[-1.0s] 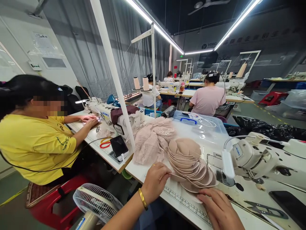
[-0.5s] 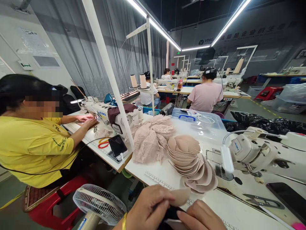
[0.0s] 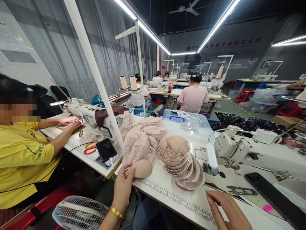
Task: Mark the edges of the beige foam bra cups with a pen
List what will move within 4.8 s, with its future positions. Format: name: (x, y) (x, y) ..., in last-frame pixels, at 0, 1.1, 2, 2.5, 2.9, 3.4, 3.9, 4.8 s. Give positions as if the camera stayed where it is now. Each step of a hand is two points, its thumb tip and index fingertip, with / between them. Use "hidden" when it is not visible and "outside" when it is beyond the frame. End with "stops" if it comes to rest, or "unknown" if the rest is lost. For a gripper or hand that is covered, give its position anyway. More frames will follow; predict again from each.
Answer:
stack of beige foam bra cups: hidden hidden hidden (187, 178) (189, 184) (207, 195) (202, 189) (198, 185)
stack of beige foam bra cups: (140, 169) (152, 175) (152, 175) (142, 167) (143, 167) (142, 170) stops
loose pile of beige foam bra cups: (179, 160) (179, 160) (179, 160) (179, 160) (179, 160) (179, 160) (179, 160) (173, 153)
left hand: (135, 165)/(133, 164) (184, 179)/(187, 183) (150, 164)/(148, 164) (134, 167)/(129, 165) (137, 171)/(132, 163) (155, 186)/(160, 180) (161, 172)/(166, 174) (156, 159)/(159, 161)
right hand: (210, 202)/(207, 193) (202, 183)/(198, 182) (203, 177)/(195, 169) (204, 177)/(197, 177) (204, 189)/(195, 191) (212, 196)/(205, 182) (202, 178)/(198, 169) (187, 160)/(183, 163)

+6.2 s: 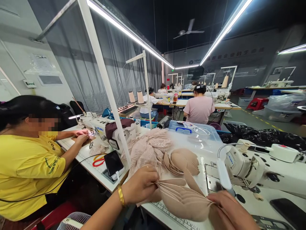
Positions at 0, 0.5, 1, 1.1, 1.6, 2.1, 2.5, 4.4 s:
stack of beige foam bra cups: (197, 204) hidden hidden hidden (208, 206) (208, 206) (208, 206) (217, 218)
stack of beige foam bra cups: (165, 191) (152, 184) (153, 186) stops
left hand: (156, 187)/(154, 188) (144, 187)/(142, 186) (146, 176)/(148, 168) (152, 167)/(157, 161) (176, 174)/(176, 172) (169, 173)/(169, 173) (165, 168)/(165, 169) outside

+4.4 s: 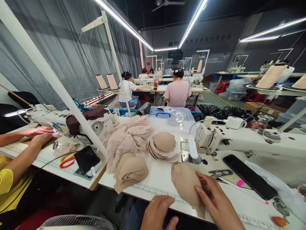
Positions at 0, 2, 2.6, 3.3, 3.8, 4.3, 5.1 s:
white pen with pink end: (246, 192) hidden outside outside outside outside outside
stack of beige foam bra cups: (187, 183) (172, 225) outside outside outside outside outside
left hand: (174, 217)/(175, 200) (163, 225)/(172, 208) outside outside outside outside outside/(173, 229)
right hand: (198, 187)/(196, 175) (235, 188)/(231, 188) outside/(203, 222) outside/(196, 222) outside/(190, 223) outside outside

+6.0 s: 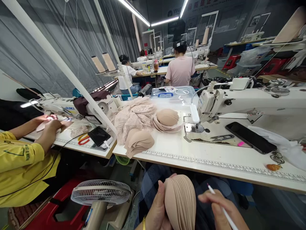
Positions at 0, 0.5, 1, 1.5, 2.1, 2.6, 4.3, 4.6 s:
white pen with pink end: (227, 212) (238, 206) (221, 184) (223, 187) (226, 190) (223, 191) (220, 195) (218, 196)
left hand: (160, 180)/(176, 176) (170, 209)/(178, 180) (168, 222)/(174, 180) (171, 221)/(177, 181) (173, 220)/(178, 182) (174, 221)/(179, 182) (178, 221)/(179, 182) (179, 221)/(180, 181)

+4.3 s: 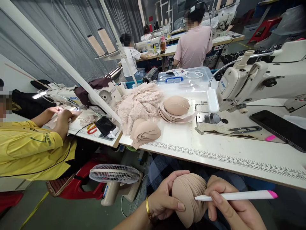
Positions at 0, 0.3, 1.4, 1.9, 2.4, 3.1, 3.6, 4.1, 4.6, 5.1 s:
white pen with pink end: (236, 196) (234, 197) (227, 197) (235, 186) (242, 176) (229, 170) (224, 171) (227, 174) (224, 176) (226, 175)
stack of beige foam bra cups: (190, 198) (189, 198) (192, 197) (190, 173) (182, 180) (179, 184) (180, 185) (180, 184) stops
left hand: (185, 214)/(187, 174) (186, 214)/(187, 173) (191, 224)/(186, 158) (172, 172)/(188, 159) (170, 188)/(181, 167) (167, 194)/(173, 163) (171, 195)/(179, 164) unknown
right hand: (215, 188)/(210, 208) (211, 188)/(208, 209) (206, 192)/(198, 169) unknown

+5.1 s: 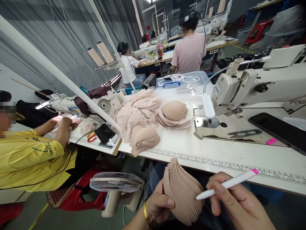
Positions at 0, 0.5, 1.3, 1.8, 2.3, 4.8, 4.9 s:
white pen with pink end: (228, 184) (228, 185) (223, 187) (224, 188) (223, 188) hidden (176, 147)
stack of beige foam bra cups: (183, 192) (184, 192) (184, 191) (184, 191) (184, 191) (156, 93) (156, 93)
stack of beige foam bra cups: (145, 139) (145, 139) (145, 139) (145, 139) (145, 139) (157, 143) (156, 144)
left hand: (175, 207)/(181, 179) (177, 207)/(183, 178) (178, 206)/(183, 177) (178, 203)/(181, 174) (180, 204)/(183, 174) (156, 157)/(148, 135) (157, 156)/(149, 136)
right hand: (214, 181)/(207, 194) (212, 183)/(210, 197) (208, 186)/(207, 201) (209, 185)/(203, 196) (208, 189)/(203, 199) unknown

